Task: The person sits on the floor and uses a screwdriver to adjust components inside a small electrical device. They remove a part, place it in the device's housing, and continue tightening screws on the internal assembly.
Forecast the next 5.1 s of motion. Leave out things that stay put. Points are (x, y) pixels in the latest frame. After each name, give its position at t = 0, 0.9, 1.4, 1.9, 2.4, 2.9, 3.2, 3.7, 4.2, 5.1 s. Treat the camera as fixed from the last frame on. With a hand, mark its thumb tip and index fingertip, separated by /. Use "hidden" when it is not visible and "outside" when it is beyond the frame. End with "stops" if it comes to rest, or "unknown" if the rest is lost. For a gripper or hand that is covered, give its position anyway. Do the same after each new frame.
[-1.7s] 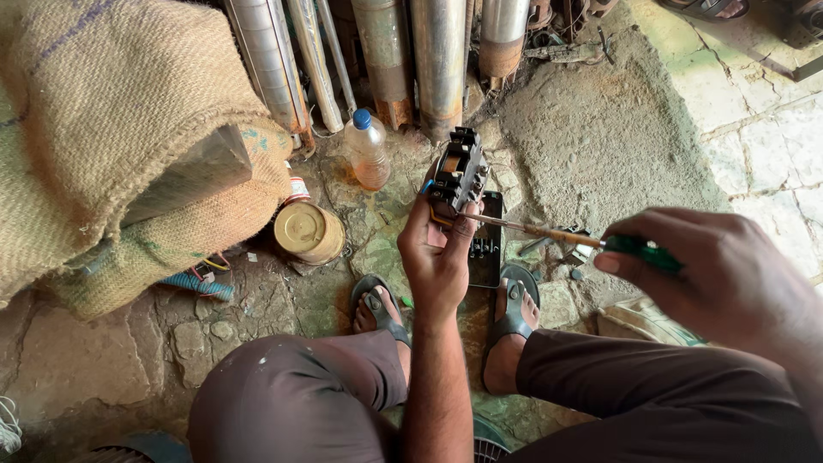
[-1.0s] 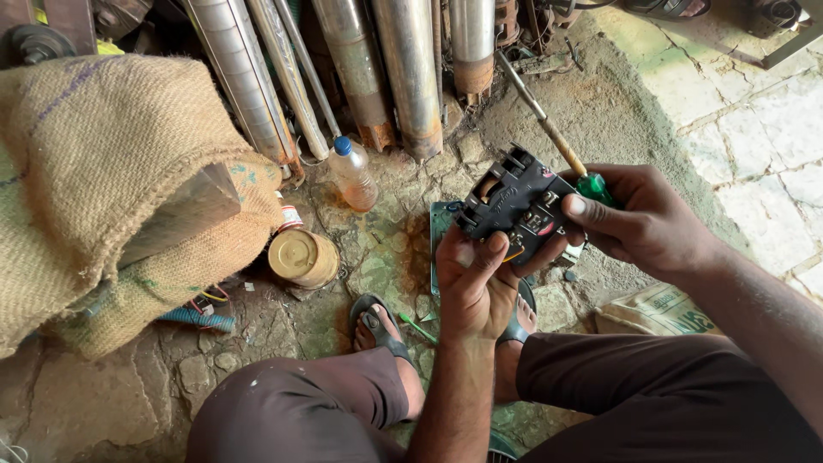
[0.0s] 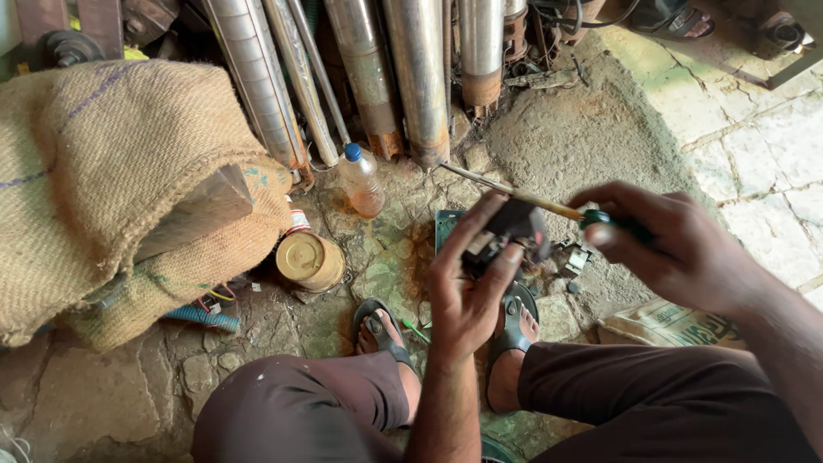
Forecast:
green-handled screwdriver: (550, 206) (568, 240) (568, 245) (570, 253) (570, 248) (567, 248) (561, 246) (557, 254) (557, 249) (570, 247)
black contactor block with copper coil: (507, 239) (435, 224) (433, 227) (432, 228) (431, 229) (428, 228) (422, 230) (424, 231) (421, 229) (438, 227)
left hand: (514, 252)/(500, 205) (446, 231)/(407, 193) (447, 234)/(406, 195) (448, 235)/(404, 199) (448, 240)/(408, 201) (444, 237)/(404, 199) (439, 237)/(398, 199) (439, 238)/(401, 200) (437, 235)/(397, 200) (431, 239)/(396, 184)
right hand: (594, 239)/(577, 210) (606, 273)/(579, 229) (603, 270)/(594, 222) (608, 281)/(629, 249) (627, 260)/(634, 250) (606, 278)/(618, 249) (603, 276)/(615, 248) (597, 279)/(603, 254) (588, 279)/(575, 230) (581, 258)/(587, 236)

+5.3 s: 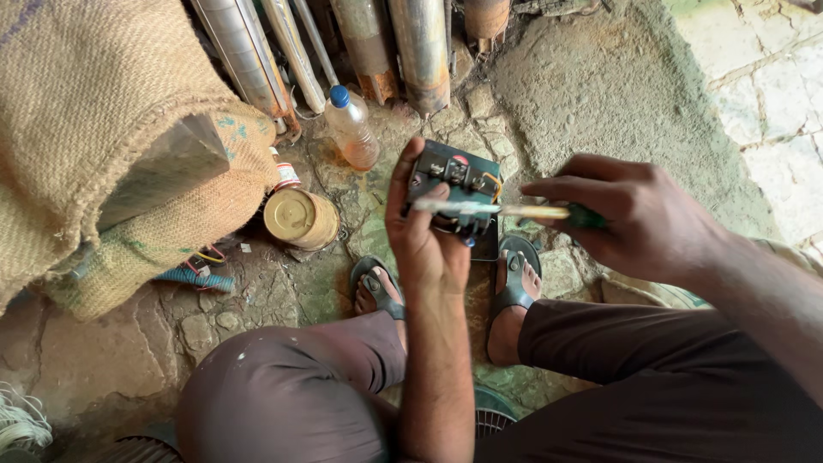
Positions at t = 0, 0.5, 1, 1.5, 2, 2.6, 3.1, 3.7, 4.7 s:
green-handled screwdriver: (530, 211) (512, 217) (513, 202) (597, 161) (602, 169) (593, 176) (612, 178) (602, 175) (573, 130)
black contactor block with copper coil: (455, 190) (489, 189) (508, 188) (572, 170) (572, 179) (571, 186) (587, 187) (580, 185) (553, 155)
dark green metal housing with terminal strip: (481, 239) (481, 239) (481, 239) (481, 239) (469, 205) (460, 217) (465, 220) (459, 218) (472, 225)
left hand: (445, 185)/(413, 139) (438, 172)/(452, 152) (470, 174)/(478, 155) (418, 195)/(411, 194) (440, 236)/(413, 208) (475, 254)/(442, 257) (409, 227)/(388, 225) (415, 230)/(383, 200) (420, 270)/(421, 275)
right hand: (546, 225)/(529, 197) (526, 235)/(513, 193) (548, 207)/(529, 173) (607, 196)/(609, 146) (606, 201)/(602, 150) (605, 209)/(598, 154) (623, 211)/(616, 157) (614, 209)/(611, 154) (591, 177)/(590, 127)

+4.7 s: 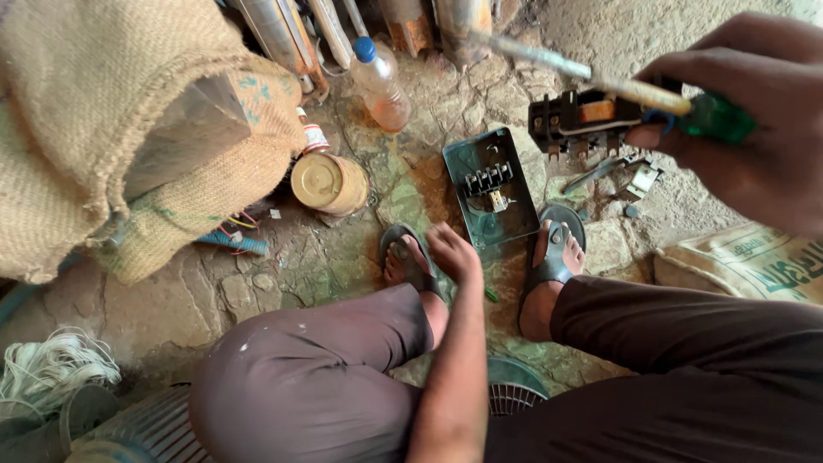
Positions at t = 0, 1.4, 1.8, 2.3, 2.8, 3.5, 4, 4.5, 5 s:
green-handled screwdriver: (622, 87) (544, 116) (499, 114) (534, 142) (519, 143) (513, 147) (518, 147) (522, 139) (511, 152)
black contactor block with copper coil: (592, 118) (523, 135) (470, 160) (453, 192) stops
left hand: (442, 223)/(443, 227) (478, 181)/(439, 157) (431, 146)/(454, 143) (426, 176)/(434, 170) stops
right hand: (636, 149)/(646, 84) (540, 144)/(546, 121) (512, 145)/(521, 114) (555, 148)/(545, 140) (540, 136)/(528, 141) (543, 139)/(542, 142) (545, 137)/(549, 136) (546, 130)/(552, 132) (546, 146)/(540, 146)

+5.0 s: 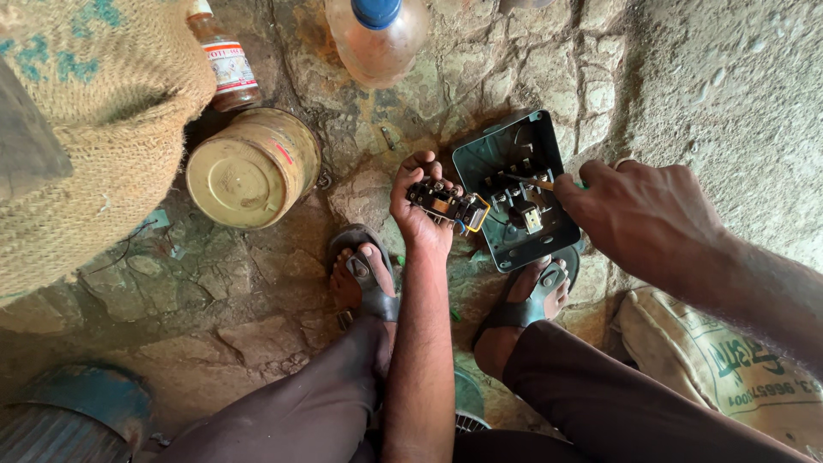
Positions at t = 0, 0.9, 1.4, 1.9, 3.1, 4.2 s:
green-handled screwdriver: (547, 185) (537, 185) (535, 189) (534, 190) (528, 187) (565, 177)
right hand: (599, 206)/(589, 198) (584, 199)/(568, 187) (600, 209)/(547, 181) (586, 202)/(579, 196) (586, 195)/(555, 182) (609, 203)/(602, 184)

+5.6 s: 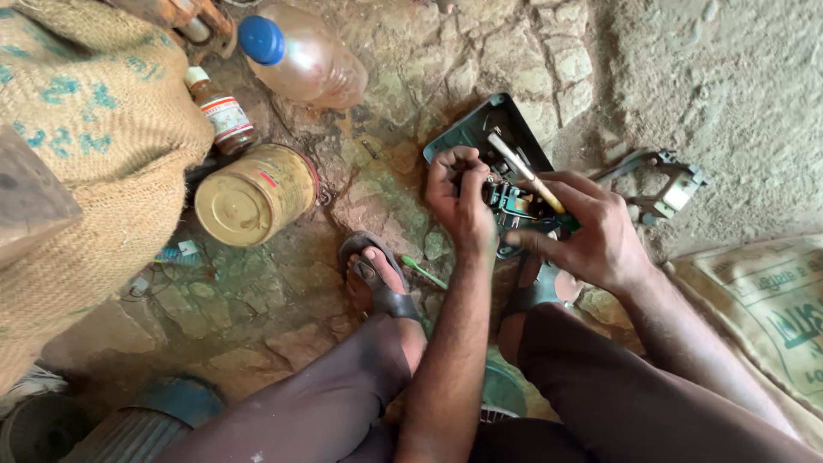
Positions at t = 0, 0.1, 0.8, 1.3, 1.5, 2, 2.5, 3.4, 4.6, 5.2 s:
green-handled screwdriver: (540, 188) (547, 195) (669, 172) (663, 168) (661, 165) (625, 154) (477, 147) (494, 123) stops
black contactor block with copper coil: (509, 201) (518, 202) (591, 179) (585, 178) (583, 176) (567, 163) (473, 146) stops
left hand: (477, 166)/(471, 154) (485, 169)/(480, 156) (479, 140)/(490, 120) (497, 76)/(498, 70) (496, 77)/(487, 72) (457, 117)/(449, 108) (434, 180)/(439, 137) (460, 174)/(450, 142) (464, 179)/(452, 145) (465, 181)/(455, 144)
right hand: (516, 244)/(526, 185) (527, 234)/(540, 189) (606, 207)/(636, 173) (599, 202)/(627, 170) (597, 201)/(627, 173) (577, 183)/(598, 153) (501, 150)/(479, 129) (501, 150)/(503, 126) (503, 141)/(505, 123) (507, 142)/(509, 122)

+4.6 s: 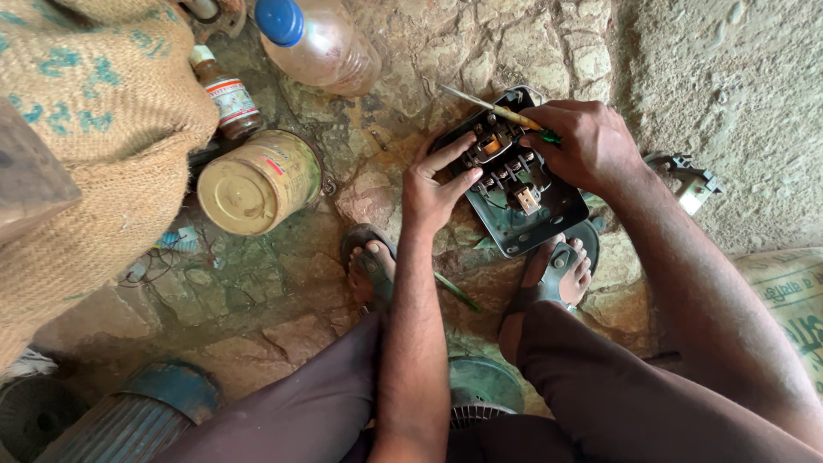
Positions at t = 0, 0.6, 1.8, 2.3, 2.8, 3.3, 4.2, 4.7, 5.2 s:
green-handled screwdriver: (509, 114) (514, 115) (596, 138) outside outside outside outside outside outside
black contactor block with copper coil: (492, 143) (495, 144) (503, 141) (515, 127) (544, 91) (543, 88) (526, 235) (496, 199) (492, 76)
left hand: (481, 175)/(470, 140) (482, 178)/(473, 139) (501, 192)/(498, 110) (505, 170)/(499, 90) (529, 144)/(513, 60) (533, 135)/(523, 59) (561, 270)/(533, 151) (526, 233)/(491, 118) (489, 122)/(463, 45)
right hand: (523, 138)/(527, 118) (528, 138)/(531, 118) (584, 175)/(586, 149) outside outside outside/(593, 457) outside outside outside

